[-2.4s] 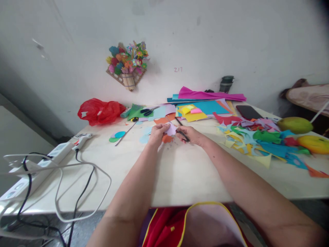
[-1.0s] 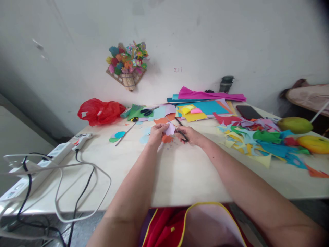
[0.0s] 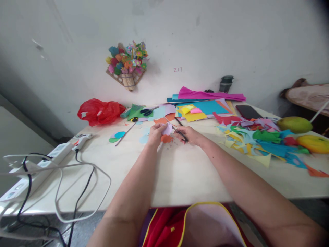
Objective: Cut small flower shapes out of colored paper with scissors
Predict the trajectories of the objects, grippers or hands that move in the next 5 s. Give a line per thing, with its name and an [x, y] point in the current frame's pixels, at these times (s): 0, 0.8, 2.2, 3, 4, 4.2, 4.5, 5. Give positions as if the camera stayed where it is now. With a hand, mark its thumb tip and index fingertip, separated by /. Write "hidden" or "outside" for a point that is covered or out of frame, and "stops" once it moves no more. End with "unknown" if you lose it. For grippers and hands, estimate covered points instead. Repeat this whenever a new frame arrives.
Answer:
black-handled metal scissors: [178, 132] [179, 132] [180, 130] [183, 125] [184, 131] stops
left hand: [168, 124]/[165, 127] [168, 123]/[166, 127] [170, 124]/[167, 127] [178, 130]/[175, 129] [171, 127]/[170, 125] stops
right hand: [172, 136]/[175, 135] [174, 135]/[175, 135] [175, 134]/[176, 133] [178, 132]/[179, 125] [179, 134]/[181, 136] stops

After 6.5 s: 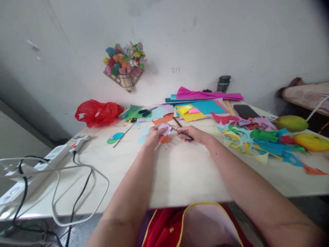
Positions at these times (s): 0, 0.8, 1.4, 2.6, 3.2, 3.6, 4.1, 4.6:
right hand: [176, 132]/[177, 135] [176, 132]/[177, 135] [176, 135]/[177, 135] [176, 132]/[178, 134] [174, 135]/[176, 135] [173, 136]/[175, 136] stops

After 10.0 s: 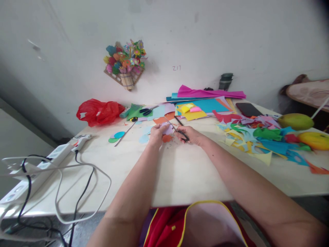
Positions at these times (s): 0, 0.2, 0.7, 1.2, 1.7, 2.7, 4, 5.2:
black-handled metal scissors: [179, 132] [179, 132] [179, 132] [179, 131] [180, 130] [184, 126] [183, 129] [181, 131]
small lavender paper flower cutout: [168, 128] [168, 128] [167, 128] [167, 128] [166, 128] [176, 134] [166, 124] [166, 124]
left hand: [170, 124]/[167, 125] [170, 124]/[167, 125] [170, 124]/[167, 125] [169, 124]/[166, 125] [169, 125]/[168, 126] [180, 137]/[176, 131] [170, 125]/[169, 124] [169, 124]/[168, 123]
right hand: [172, 135]/[176, 135] [172, 135]/[175, 135] [172, 135]/[174, 134] [172, 134]/[174, 134] [174, 134]/[177, 134] [179, 132]/[179, 125] [176, 131]/[179, 132] [174, 133]/[178, 134]

